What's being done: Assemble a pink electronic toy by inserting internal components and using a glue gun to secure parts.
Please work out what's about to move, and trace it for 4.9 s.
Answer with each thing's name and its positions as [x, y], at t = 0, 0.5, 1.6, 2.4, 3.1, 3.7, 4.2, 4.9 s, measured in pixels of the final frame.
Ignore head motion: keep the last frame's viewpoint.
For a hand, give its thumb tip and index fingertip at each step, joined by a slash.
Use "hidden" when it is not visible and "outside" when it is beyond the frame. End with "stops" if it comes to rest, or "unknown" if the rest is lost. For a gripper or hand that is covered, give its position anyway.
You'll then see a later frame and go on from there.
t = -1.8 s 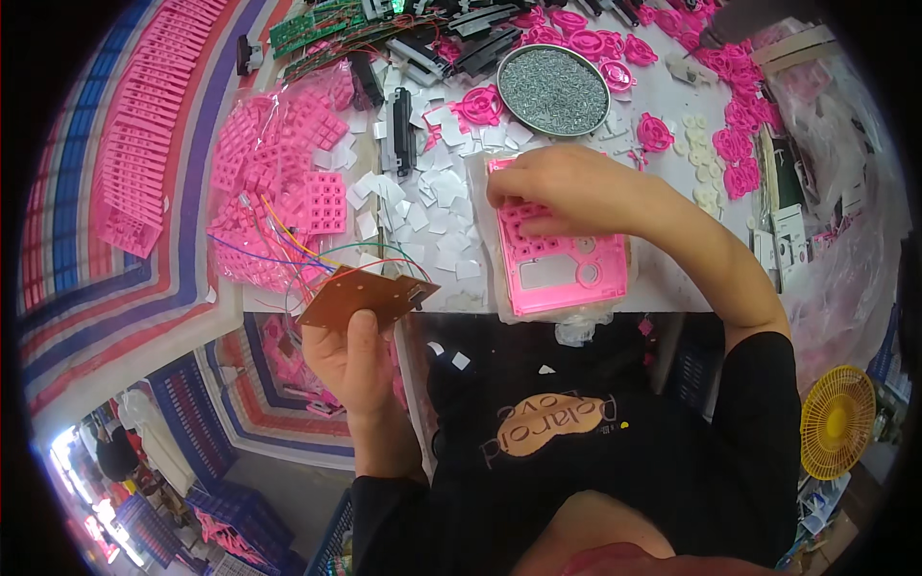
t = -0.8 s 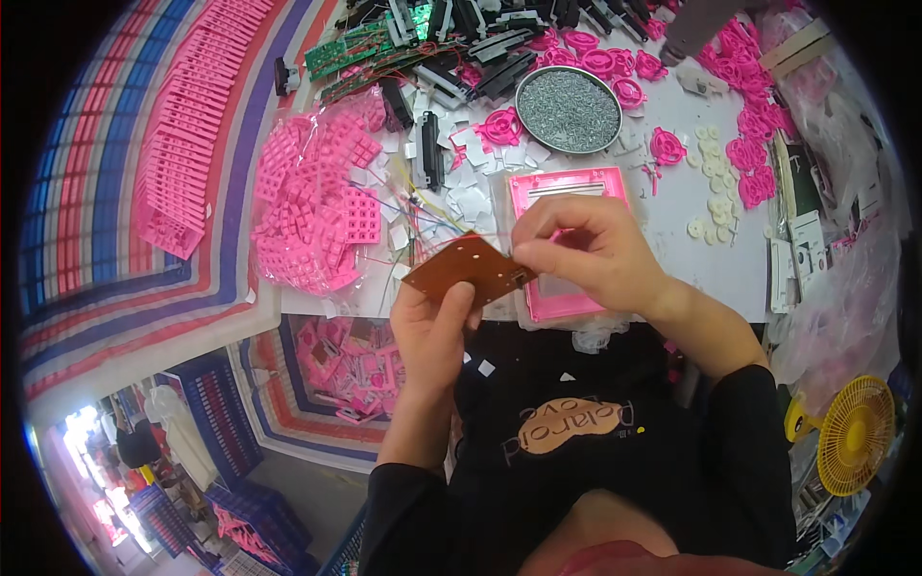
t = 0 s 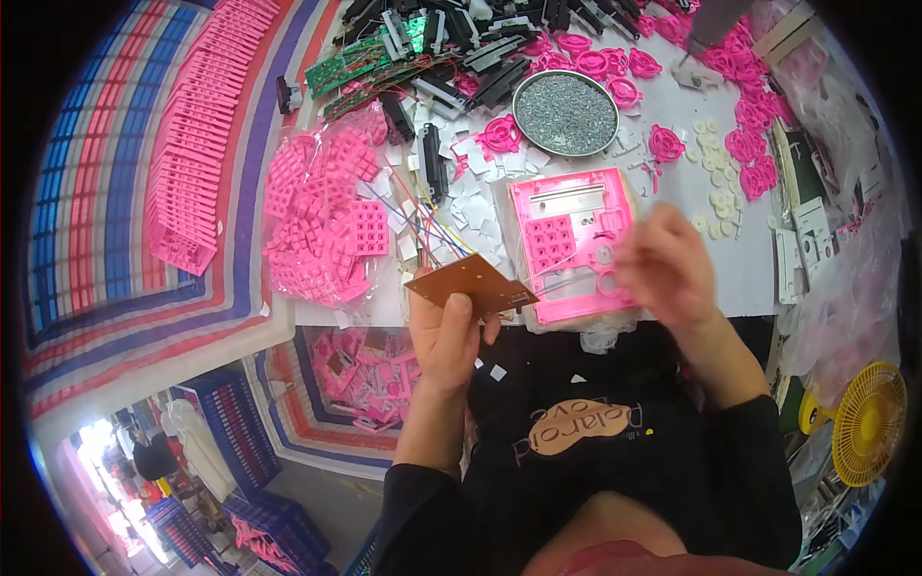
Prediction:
brown circuit board with wires: [471, 287] [583, 312] [559, 246] [551, 243] [554, 240] [562, 240] [557, 245] [557, 245]
gray electric screwdriver: [717, 19] [717, 19] [717, 19] [717, 19] [717, 19] [683, 56] [711, 192] [691, 167]
left hand: [449, 299]/[450, 268] [563, 316]/[570, 301] [546, 313]/[538, 273] [572, 148]/[563, 138] [572, 148]/[560, 150] [570, 265]/[568, 261] stops
right hand: [654, 235]/[645, 248] [659, 343]/[646, 281] [558, 235]/[543, 196] [580, 285]/[563, 238] [584, 283]/[569, 243] [670, 15]/outside [596, 241]/[577, 183] [575, 197]/[584, 176]

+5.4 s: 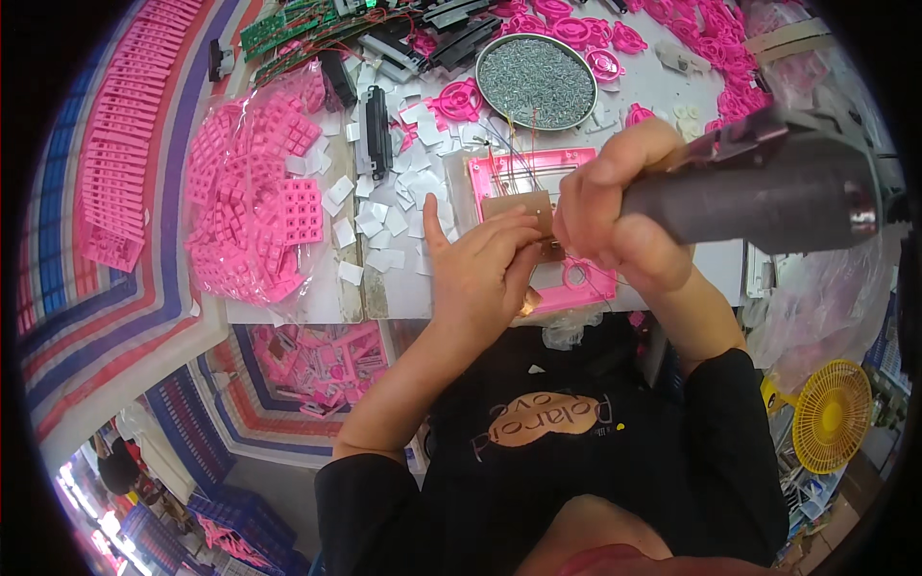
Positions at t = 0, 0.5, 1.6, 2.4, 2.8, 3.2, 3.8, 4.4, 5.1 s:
gray electric screwdriver: [749, 190] [759, 160] [736, 233] [631, 132] [699, 98] [724, 47] [724, 47] [724, 47] hidden
left hand: [533, 250]/[532, 244] [522, 96]/[508, 79] [512, 269]/[509, 266] [467, 269]/[465, 257] [489, 312]/[495, 306] [500, 309]/[494, 306] [510, 284]/[514, 292] [527, 294]/[527, 295] [514, 275]/[514, 266]
right hand: [608, 226]/[590, 150] [631, 191]/[617, 129] [553, 286]/[551, 224] [464, 204]/[479, 181] [507, 227]/[501, 158] [540, 293]/[539, 267] [554, 283]/[555, 266] [550, 305]/[543, 285] [538, 286]/[541, 280]

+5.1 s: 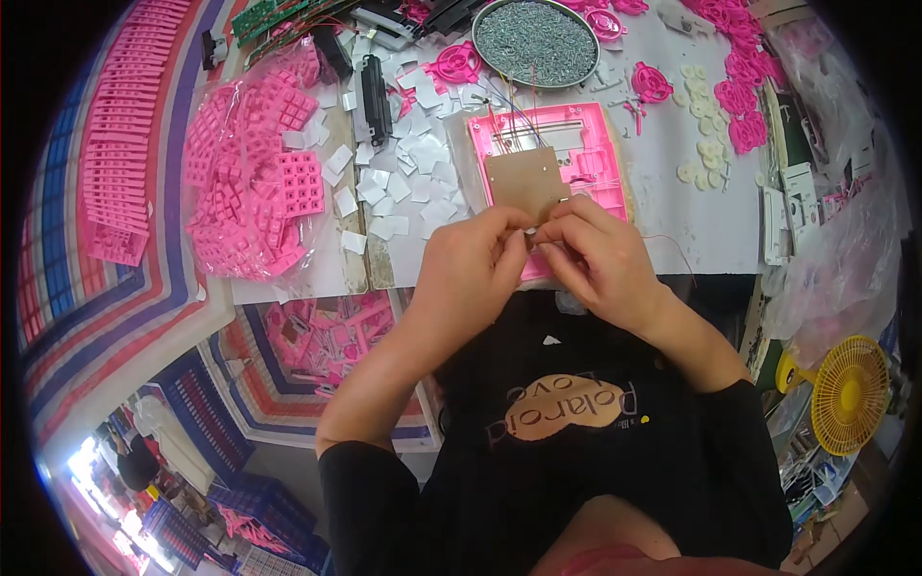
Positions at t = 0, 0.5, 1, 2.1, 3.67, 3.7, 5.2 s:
left hand: [520, 237]/[520, 228] [517, 249]/[534, 234] [451, 213]/[425, 173] [515, 238]/[488, 162] [502, 275]/[513, 251] [504, 275]/[515, 250] [481, 108]/[473, 93]
right hand: [546, 247]/[548, 240] [536, 260]/[539, 250] [553, 275]/[542, 249] [575, 256]/[553, 224] [612, 269]/[608, 250] [613, 269]/[609, 250] [537, 172]/[540, 157]

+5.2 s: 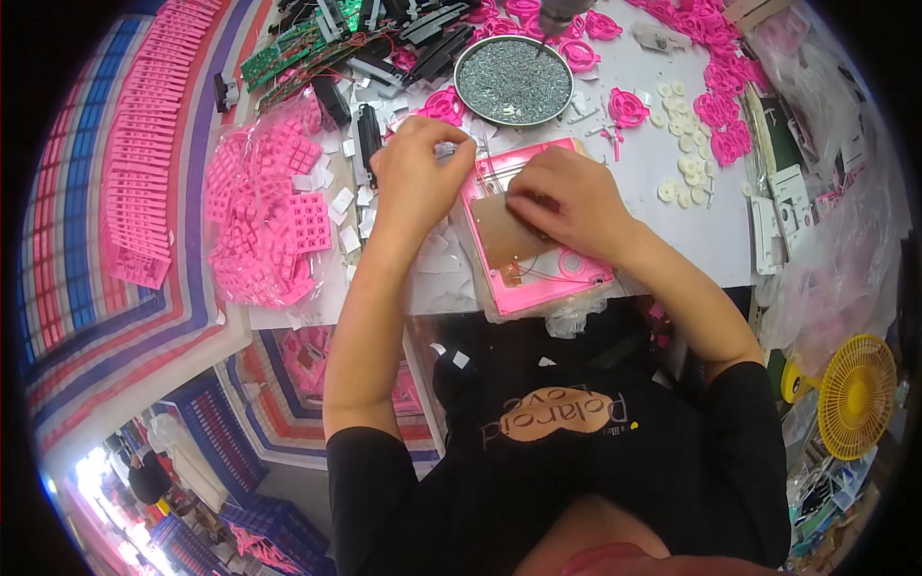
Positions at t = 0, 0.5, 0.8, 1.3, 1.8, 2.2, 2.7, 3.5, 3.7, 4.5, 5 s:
left hand: [468, 149]/[460, 135] [517, 189]/[523, 177] [497, 184]/[501, 175] [528, 190]/[529, 184] [541, 214]/[538, 205] [531, 193]/[523, 184] [532, 188]/[529, 179] [530, 164]/[525, 154] [468, 134]/[456, 131] [503, 181]/[499, 176] [494, 189]/[488, 187]
right hand: [519, 206]/[521, 192] [538, 143]/[517, 124] [523, 152]/[521, 145] [567, 218]/[571, 207] [575, 219]/[578, 209] [560, 214]/[561, 200] [565, 215]/[562, 205] [554, 217]/[544, 195] [568, 221]/[554, 201] [523, 186]/[512, 162] [570, 236]/[552, 216]

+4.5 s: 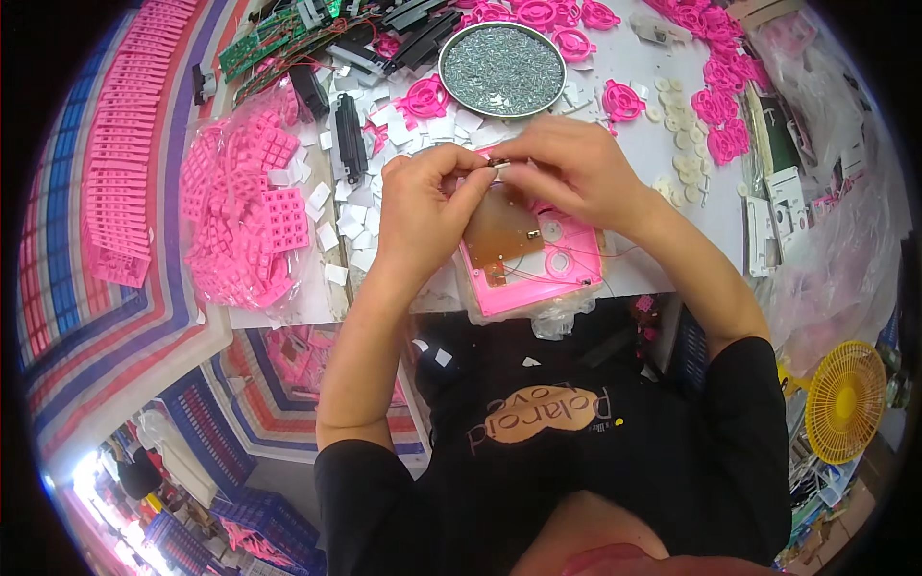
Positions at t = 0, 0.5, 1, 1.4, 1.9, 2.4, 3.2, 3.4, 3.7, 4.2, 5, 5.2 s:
gray electric screwdriver: [616, 19] [616, 19] [616, 19] [616, 19] [616, 19] [616, 19] hidden hidden hidden [607, 8] [784, 173] [798, 248]
white plastic motor gearbox: [660, 30] [660, 30] [660, 30] [655, 29] [521, 209] [520, 210] [511, 220] [510, 220] [517, 218] [531, 206] stops
left hand: [488, 176]/[484, 170] [478, 184]/[472, 182] [474, 193]/[470, 190] [481, 207]/[479, 200] [474, 198]/[471, 191] [485, 195]/[481, 192] [496, 203]/[489, 195] [504, 200]/[497, 195] [515, 194]/[507, 188] [509, 82]/[495, 77] [522, 246]/[523, 236] [529, 265]/[532, 252]
right hand: [510, 182]/[498, 156] [559, 235]/[540, 213] [554, 213]/[540, 184] [661, 44]/[634, 12] [542, 170]/[553, 150] [559, 247]/[540, 182] [548, 231]/[525, 207] [552, 234]/[533, 207] [560, 238]/[538, 206] outside [690, 214]/[674, 78] [714, 321]/[715, 182]

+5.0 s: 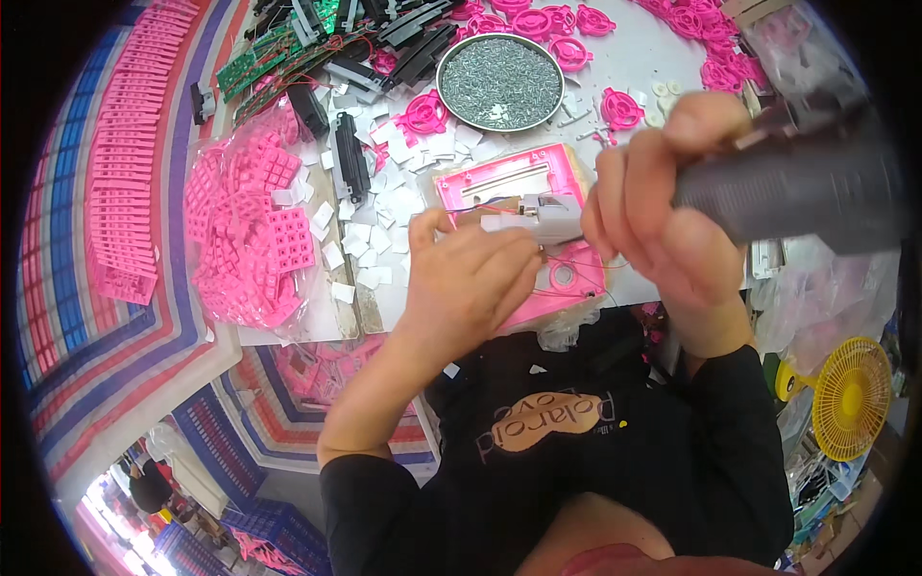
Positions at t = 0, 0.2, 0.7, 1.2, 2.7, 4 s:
gray electric screwdriver: [785, 180] [800, 258] [797, 260] [779, 169] [700, 235] hidden
white plastic motor gearbox: [536, 220] [536, 220] [536, 220] [532, 221] [500, 240] [490, 179]
left hand: [526, 262]/[526, 253] [534, 280]/[536, 269] [536, 277]/[535, 266] [518, 252]/[506, 210] [517, 258]/[494, 227] [505, 247]/[479, 190]
right hand: [689, 240]/[673, 99] [710, 349]/[714, 210] [685, 341]/[693, 213] [611, 192]/[609, 98] [495, 261]/[478, 208] [531, 188]/[513, 158]

